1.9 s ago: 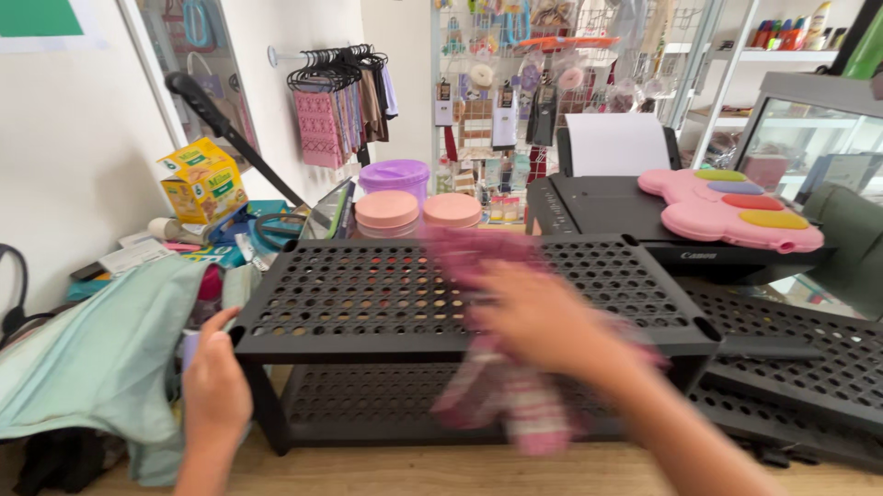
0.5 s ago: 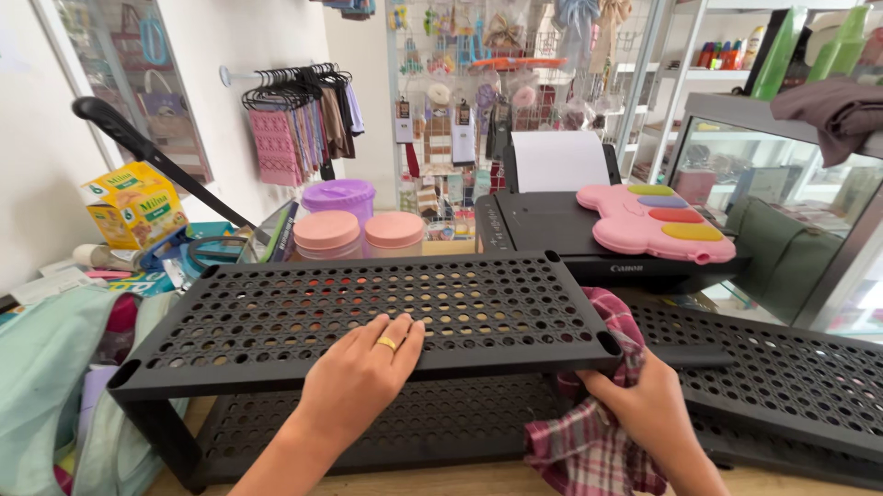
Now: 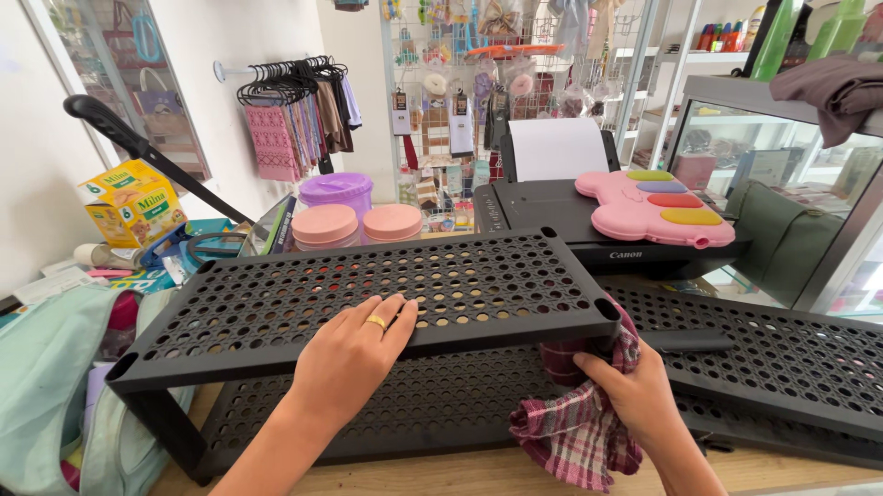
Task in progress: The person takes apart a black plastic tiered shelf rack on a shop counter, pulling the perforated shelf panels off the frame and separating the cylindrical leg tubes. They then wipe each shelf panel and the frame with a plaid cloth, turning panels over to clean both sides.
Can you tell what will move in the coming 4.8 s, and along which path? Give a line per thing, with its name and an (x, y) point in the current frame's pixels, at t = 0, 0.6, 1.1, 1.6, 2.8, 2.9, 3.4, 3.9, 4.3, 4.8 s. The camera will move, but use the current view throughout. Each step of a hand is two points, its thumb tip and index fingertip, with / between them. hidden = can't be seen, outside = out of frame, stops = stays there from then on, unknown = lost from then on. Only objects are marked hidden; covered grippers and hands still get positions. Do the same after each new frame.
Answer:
maroon plaid cloth: (582, 406) (603, 316) (511, 314) (501, 319) (495, 281) (494, 276) stops
black perforated shelf panel: (379, 300) (366, 294) (386, 299) (372, 299) (385, 294) (383, 291) (383, 292) (388, 293) (381, 292) (381, 281)
left hand: (388, 336)/(405, 302) (391, 333)/(403, 303) (256, 350)/(188, 306) (129, 367)/(130, 345) (193, 284)/(201, 272) (194, 277)/(213, 266) (199, 271)/(229, 280) (199, 273)/(223, 267) (200, 268)/(230, 270) (192, 272)/(231, 270)
right hand: (582, 359)/(580, 340) (547, 364)/(602, 313) (464, 348)/(458, 325) (450, 357)/(453, 318) (481, 348)/(480, 305) (485, 348)/(480, 303) (480, 347)/(482, 304) (473, 342)/(478, 303) (475, 349)/(476, 301) (485, 332)/(476, 289)

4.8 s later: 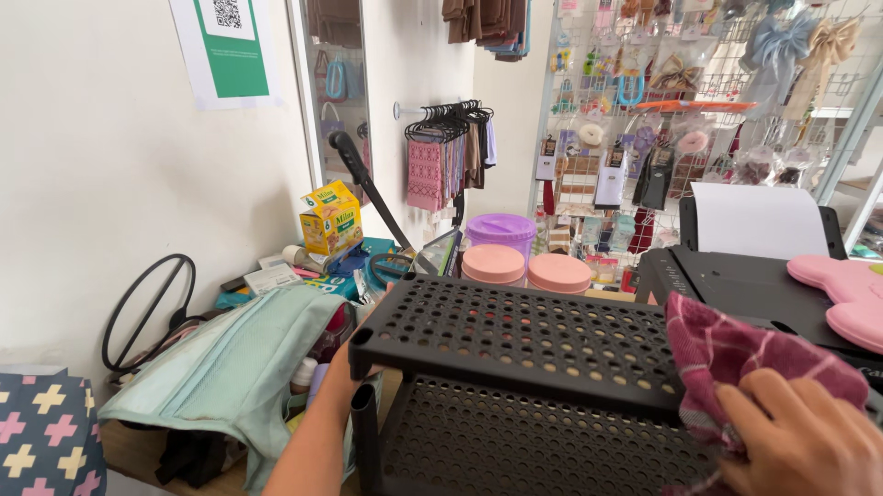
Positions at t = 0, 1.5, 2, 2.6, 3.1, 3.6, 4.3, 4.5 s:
maroon plaid cloth: (745, 369) outside outside outside outside outside outside (813, 199)
black perforated shelf panel: (586, 347) (544, 361) (548, 354) (570, 364) (708, 301) (650, 302) (519, 327) (544, 322)
left hand: (394, 299)/(424, 302) (702, 420)/(703, 432) (708, 397)/(696, 396) (688, 406)/(680, 395) (563, 372)/(595, 359) (504, 219)/(544, 220) (421, 284)/(465, 281) (466, 303)/(488, 288)
right hand: (727, 442)/(723, 387) outside outside outside outside outside/(879, 432) outside outside

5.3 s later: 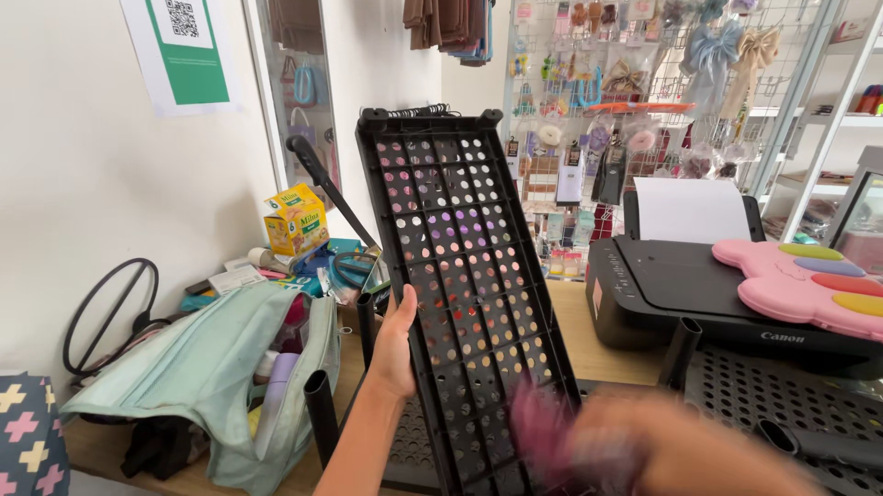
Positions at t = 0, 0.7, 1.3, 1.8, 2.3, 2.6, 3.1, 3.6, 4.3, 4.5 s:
maroon plaid cloth: (566, 438) (636, 405) (476, 295) (494, 274) (602, 247) (498, 264) (525, 283) (576, 489) outside outside
black perforated shelf panel: (466, 296) (438, 291) (521, 269) (543, 311) (513, 310) (520, 326) (521, 333) (511, 371) (533, 381) (534, 383)
left hand: (408, 288)/(430, 270) (366, 270)/(393, 259) (464, 324)/(468, 282) (472, 361)/(467, 289) (445, 369)/(436, 296) (444, 380)/(439, 302) (453, 325)/(455, 293) (448, 332)/(450, 305) (466, 350)/(468, 323) (472, 349)/(475, 325)
right hand: (613, 454)/(582, 447) (626, 381)/(624, 377) (475, 289)/(445, 240) (493, 256)/(475, 199) (609, 213)/(610, 149) (507, 222)/(477, 180) (515, 237)/(531, 222) (541, 473)/(536, 458) outside outside/(524, 494)

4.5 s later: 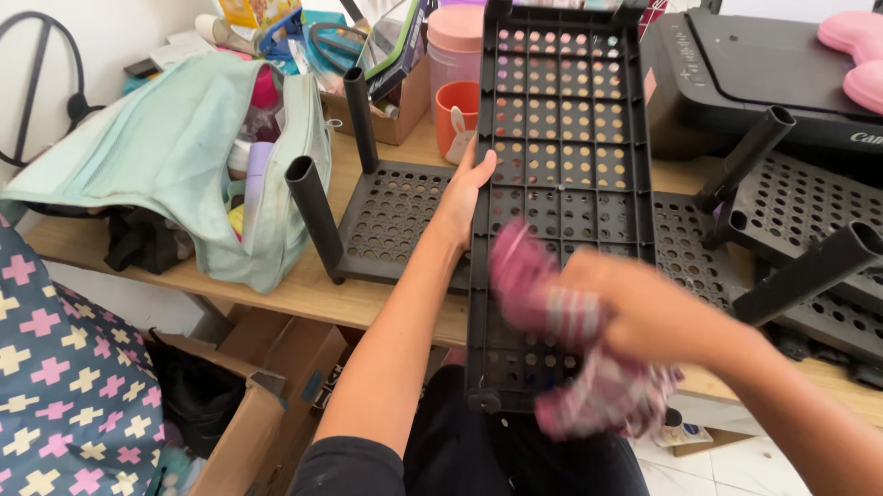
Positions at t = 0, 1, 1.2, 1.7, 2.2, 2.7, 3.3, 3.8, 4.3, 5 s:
maroon plaid cloth: (579, 344) (569, 359) (693, 340) (657, 358) (650, 386) (718, 338) (609, 171) (646, 307) (594, 207) (580, 116)
black perforated shelf panel: (563, 193) (584, 173) (564, 191) (572, 178) (580, 179) (575, 190) (583, 189) (590, 189) (591, 199) (583, 192)
left hand: (492, 150)/(496, 123) (515, 211)/(504, 137) (505, 209)/(490, 138) (509, 215)/(500, 141) (512, 220)/(509, 144) (512, 225)/(506, 152) (512, 220)/(502, 155) (524, 219)/(512, 158) (522, 234)/(514, 165) (516, 226)/(506, 159)
right hand: (595, 319)/(545, 302) (596, 355)/(510, 326) (677, 313)/(603, 296) (671, 345)/(602, 337) (670, 404)/(612, 366) (699, 313)/(686, 305) (566, 221)/(608, 128) (657, 275)/(608, 259) (614, 207)/(580, 171) (562, 138)/(583, 76)

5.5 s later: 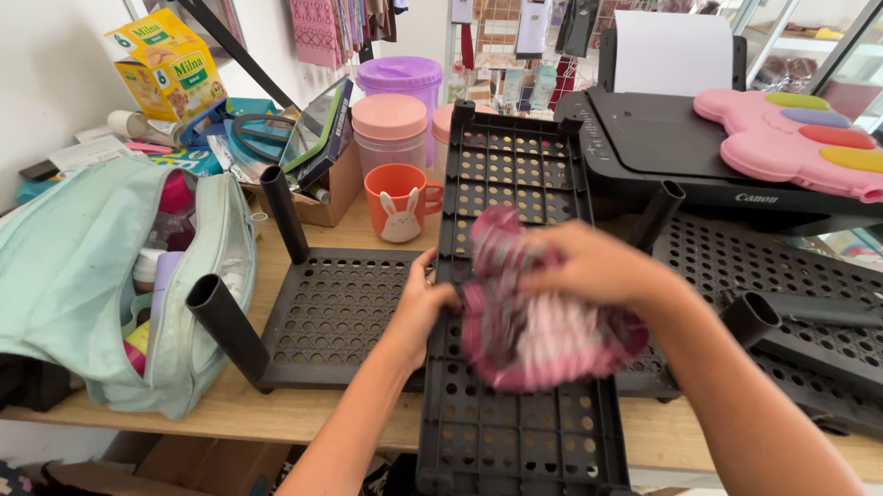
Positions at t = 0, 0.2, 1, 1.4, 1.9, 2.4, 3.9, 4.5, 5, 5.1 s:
maroon plaid cloth: (538, 310) (563, 231) (496, 172) (468, 141) (532, 225) (515, 243) outside outside outside outside
black perforated shelf panel: (517, 282) (525, 293) (514, 257) (512, 252) (520, 277) (523, 301) outside outside (753, 95) (731, 106)
left hand: (455, 293)/(442, 250) (451, 259)/(446, 246) (450, 238)/(453, 227) (458, 236)/(464, 228) (458, 237)/(459, 229) (459, 243)/(461, 233) (841, 118)/(799, 99) (802, 36)/(757, 36) (609, 63)/(578, 66) (593, 83)/(571, 88)
right hand: (531, 287)/(510, 262) (564, 206)/(567, 195) (498, 157)/(470, 141) (476, 168)/(453, 136) (540, 241)/(515, 219) (518, 239)/(506, 200) outside outside outside outside

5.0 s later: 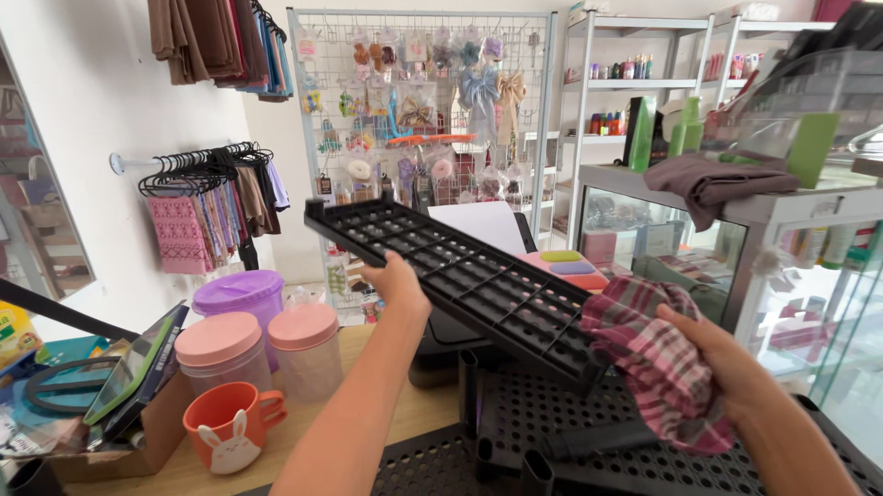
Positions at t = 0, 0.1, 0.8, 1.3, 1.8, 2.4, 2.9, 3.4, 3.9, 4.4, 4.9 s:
maroon plaid cloth: (655, 358) (632, 356) (590, 337) (604, 342) outside outside stops
black perforated shelf panel: (462, 282) (458, 288) (463, 300) (459, 319) (421, 345) stops
black plastic leg tube: (535, 475) (535, 475) (535, 475) (535, 475) (535, 475) (535, 475) outside (560, 416) (533, 438) (536, 434) (521, 433)
left hand: (389, 252)/(370, 254) (387, 264)/(375, 268) (412, 299)/(386, 307) (412, 296)/(414, 298) (265, 357)/(286, 336) outside/(430, 492) outside outside (479, 448)/(461, 444) (474, 423)/(459, 400) (475, 397)/(456, 384)
right hand: (663, 312)/(645, 317) (642, 311)/(625, 312) (612, 305)/(607, 297) (626, 297)/(633, 278) (334, 460)/(351, 399) (514, 437)/(548, 397) (510, 489)/(498, 481) (525, 363)/(530, 360) (497, 390)/(499, 390) (496, 389)/(503, 396) (482, 385)/(487, 393)

